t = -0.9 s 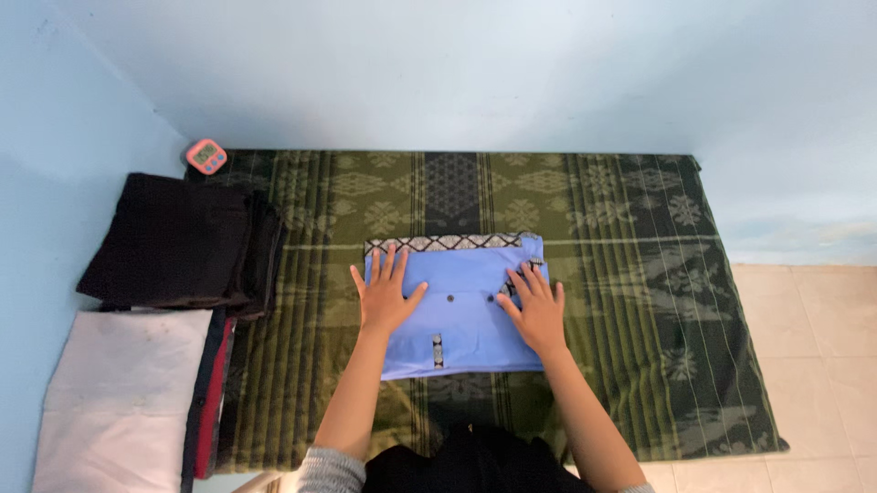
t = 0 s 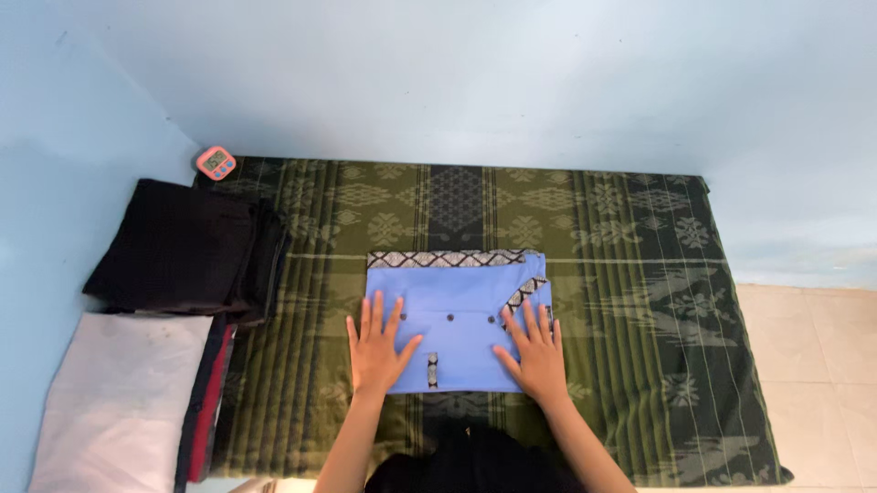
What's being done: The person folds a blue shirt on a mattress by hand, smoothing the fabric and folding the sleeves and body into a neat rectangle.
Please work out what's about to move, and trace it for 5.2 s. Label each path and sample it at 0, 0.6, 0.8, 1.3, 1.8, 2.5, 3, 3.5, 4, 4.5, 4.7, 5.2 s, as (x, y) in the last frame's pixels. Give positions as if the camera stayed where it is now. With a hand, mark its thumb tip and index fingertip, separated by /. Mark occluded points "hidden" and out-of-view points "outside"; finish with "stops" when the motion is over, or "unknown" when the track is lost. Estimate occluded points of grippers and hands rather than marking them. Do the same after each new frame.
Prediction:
blue shirt with patterned trim: (458, 320) (458, 320) (458, 320) (458, 320) (459, 323) (499, 322) (518, 324) (518, 327) (515, 326) (461, 319) stops
left hand: (422, 333)/(405, 296) (453, 313)/(452, 284) (452, 315)/(451, 287) (384, 312)/(355, 298) (384, 305)/(381, 294) (494, 292)/(480, 259) (515, 345)/(512, 302) (507, 272)/(494, 245) (491, 261)/(485, 259) (397, 340)/(388, 317) (390, 339)/(384, 335) (395, 294)/(385, 290)
right hand: (494, 348)/(506, 309) (459, 337)/(461, 300) (460, 336)/(461, 301) (481, 329)/(478, 303) (480, 332)/(470, 316) (511, 297)/(495, 296) (560, 314)/(557, 307) (537, 347)/(557, 348) (538, 343)/(548, 337) (483, 288)/(478, 268) (498, 282)/(513, 258) (516, 282)/(524, 275)

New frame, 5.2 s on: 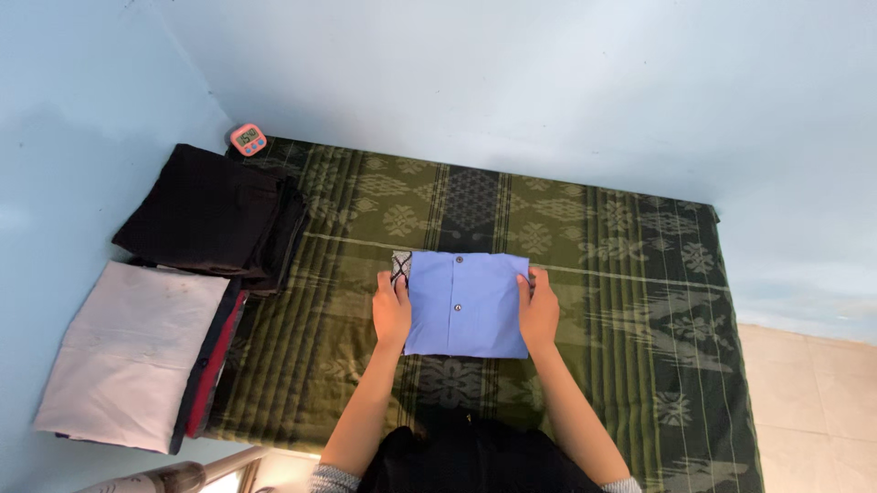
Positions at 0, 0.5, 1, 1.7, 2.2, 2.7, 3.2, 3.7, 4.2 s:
blue shirt with patterned trim: (462, 304) (457, 302) (453, 307) (451, 302) (453, 301) (456, 308) (454, 310) (453, 308) (433, 309)
left hand: (402, 278)/(393, 274) (399, 268)/(389, 270) (427, 295)/(414, 267) (397, 339)/(375, 350) (395, 266)/(388, 269) (395, 270)/(391, 254) (455, 308)/(450, 276) (398, 308)/(378, 302) (372, 321)/(350, 308)
right hand: (520, 279)/(529, 273) (511, 275)/(519, 268) (468, 308)/(479, 279) (513, 345)/(526, 351) (514, 267)/(518, 266) (519, 276)/(525, 269) (459, 312)/(466, 280) (506, 318)/(520, 308) (483, 298)/(487, 288)

